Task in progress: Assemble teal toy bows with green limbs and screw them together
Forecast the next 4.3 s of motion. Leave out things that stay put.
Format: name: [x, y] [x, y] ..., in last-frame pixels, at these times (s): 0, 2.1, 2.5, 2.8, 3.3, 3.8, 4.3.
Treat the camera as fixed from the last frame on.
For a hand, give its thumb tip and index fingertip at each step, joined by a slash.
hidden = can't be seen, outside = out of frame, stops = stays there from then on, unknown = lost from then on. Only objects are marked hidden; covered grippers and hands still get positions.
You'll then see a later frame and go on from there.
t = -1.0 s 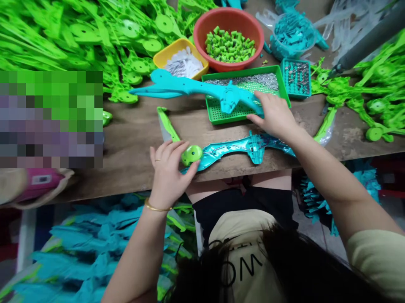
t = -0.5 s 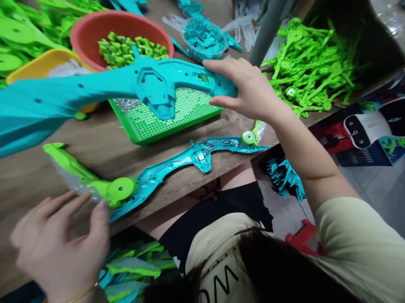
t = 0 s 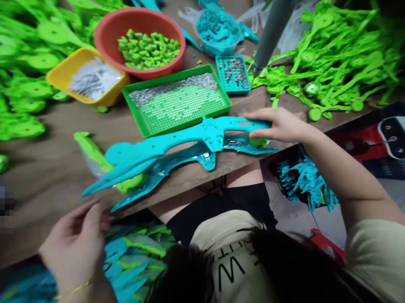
teal bow cover shell: [206, 133] [203, 150] [209, 143] [217, 143] [219, 143] [231, 156] [223, 144]
teal bow base with green limbs: [204, 156] [204, 156] [200, 148] [202, 150] [204, 149] [220, 162] [218, 148]
right hand: [251, 136]/[242, 118] [241, 156]/[235, 135] [271, 145]/[267, 155] [278, 149]/[273, 154] [282, 141]/[268, 144] [281, 144]/[269, 144] [277, 129]/[265, 137]

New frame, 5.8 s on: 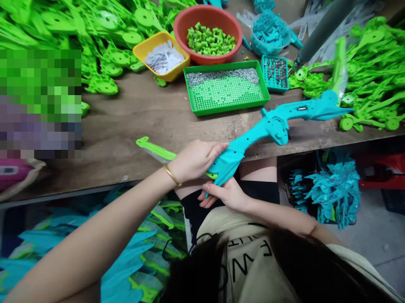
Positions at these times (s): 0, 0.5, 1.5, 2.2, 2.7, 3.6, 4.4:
teal bow cover shell: [273, 125] [273, 133] [242, 140] [242, 137] [241, 135] [240, 137] [247, 137]
teal bow base with green limbs: [273, 128] [271, 137] [241, 142] [241, 140] [241, 137] [240, 139] [247, 139]
left hand: [226, 145]/[221, 155] [222, 139]/[217, 159] [194, 130]/[189, 137] [196, 129]/[187, 134] [193, 128]/[184, 135] [192, 129]/[182, 136] [200, 131]/[192, 136]
right hand: [200, 186]/[201, 194] [193, 192]/[191, 198] [265, 27]/[262, 33] [264, 89]/[258, 86] [274, 121]/[271, 121] [268, 129]/[262, 126] [267, 119]/[261, 111]

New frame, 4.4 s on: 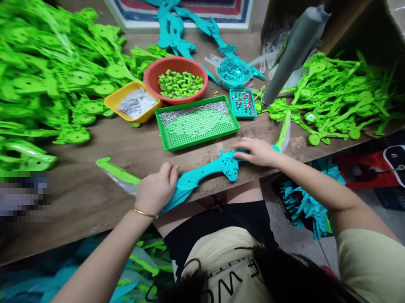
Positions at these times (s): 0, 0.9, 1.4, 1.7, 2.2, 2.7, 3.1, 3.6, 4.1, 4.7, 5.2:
teal bow cover shell: [226, 165] [227, 178] stops
teal bow base with green limbs: [226, 167] [224, 177] [215, 179] [208, 185] [198, 190] [204, 171] [201, 170] [211, 164] [207, 165] [200, 164] [204, 164]
grey electric screwdriver: [294, 52] [176, 80] [181, 91] [142, 86] [123, 104] [178, 85] [182, 87] [143, 108] [138, 129] [185, 84] [178, 85]
left hand: [176, 169]/[171, 173] [154, 154]/[148, 152] [152, 156]/[152, 153] [152, 157]/[152, 153] [150, 157]/[152, 154] [138, 152]/[136, 145] [153, 171]/[144, 159] [154, 170]/[147, 162] [155, 171]/[145, 163] [161, 177]/[153, 167] [162, 177]/[154, 166]
right hand: [238, 151]/[233, 142] [140, 89]/[152, 89] [146, 95]/[157, 92] [92, 100]/[112, 101] [73, 129]/[107, 130] [143, 90]/[150, 84] [148, 95]/[155, 93] [89, 126]/[110, 129] [89, 158]/[111, 149] [148, 94]/[161, 90] [140, 90]/[157, 93]

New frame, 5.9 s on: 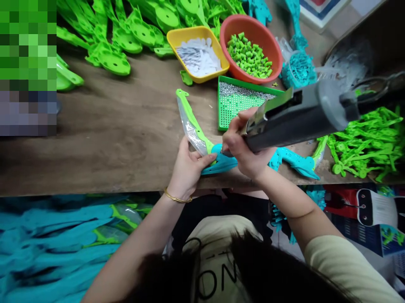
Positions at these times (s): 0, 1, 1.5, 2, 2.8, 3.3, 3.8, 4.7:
teal bow cover shell: [273, 157] [273, 157] [273, 157] [273, 157] [273, 157] [270, 170] [273, 165] [275, 150]
teal bow base with green limbs: [273, 159] [265, 155] [272, 169] [277, 161] [276, 153] [271, 175] [274, 168] [276, 151]
grey electric screwdriver: hidden [311, 68] [306, 88] [299, 114] [299, 71] [301, 144] [276, 143] [305, 82]
left hand: [221, 154]/[202, 132] [213, 150]/[199, 134] [214, 151]/[203, 133] [212, 150]/[200, 136] [204, 167]/[199, 165] [204, 170]/[191, 162] [201, 169]/[190, 164] [242, 161]/[235, 145]

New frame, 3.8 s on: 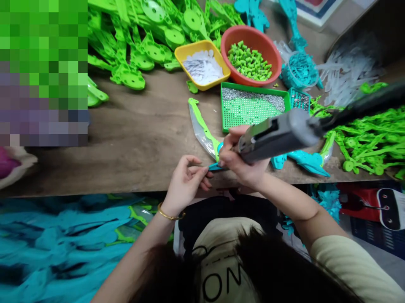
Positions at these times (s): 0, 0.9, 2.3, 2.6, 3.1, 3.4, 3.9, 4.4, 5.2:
teal bow cover shell: [276, 160] [277, 146] stops
teal bow base with green limbs: [276, 162] [267, 152] stops
grey electric screwdriver: [275, 137] [304, 79] [321, 76] [302, 83] [345, 100] [334, 91] [321, 80] [351, 80] [348, 98]
left hand: [208, 168]/[198, 164] [247, 160]/[239, 144] [237, 162]/[232, 144] [247, 156]/[243, 149] [250, 155]/[243, 148] [249, 155]/[243, 149] [249, 156]/[242, 146] [246, 155]/[239, 147] [264, 170]/[255, 144]
right hand: [220, 150]/[227, 137] [270, 75]/[266, 84] [288, 70]/[280, 76] [273, 80]/[271, 86] [296, 104]/[284, 105] unknown

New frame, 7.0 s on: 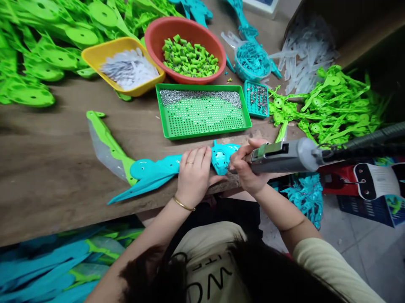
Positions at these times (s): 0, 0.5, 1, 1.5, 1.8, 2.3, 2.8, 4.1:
teal bow cover shell: [219, 157] [210, 160] [204, 158] stops
teal bow base with green limbs: [219, 159] [210, 162] [204, 160] stops
grey electric screwdriver: [282, 157] [274, 74] [252, 89] [247, 92] [299, 88] [268, 125] [258, 89] [275, 125]
left hand: [225, 173]/[212, 148] [224, 167]/[207, 154] [222, 162]/[210, 155] [223, 161]/[209, 155] [220, 158]/[209, 150] stops
right hand: [226, 162]/[228, 152] [234, 80]/[235, 82] [218, 91]/[222, 95] [213, 97]/[216, 101] [248, 103]/[255, 88] [218, 138]/[220, 137] [222, 87]/[222, 93] [230, 133]/[236, 114]

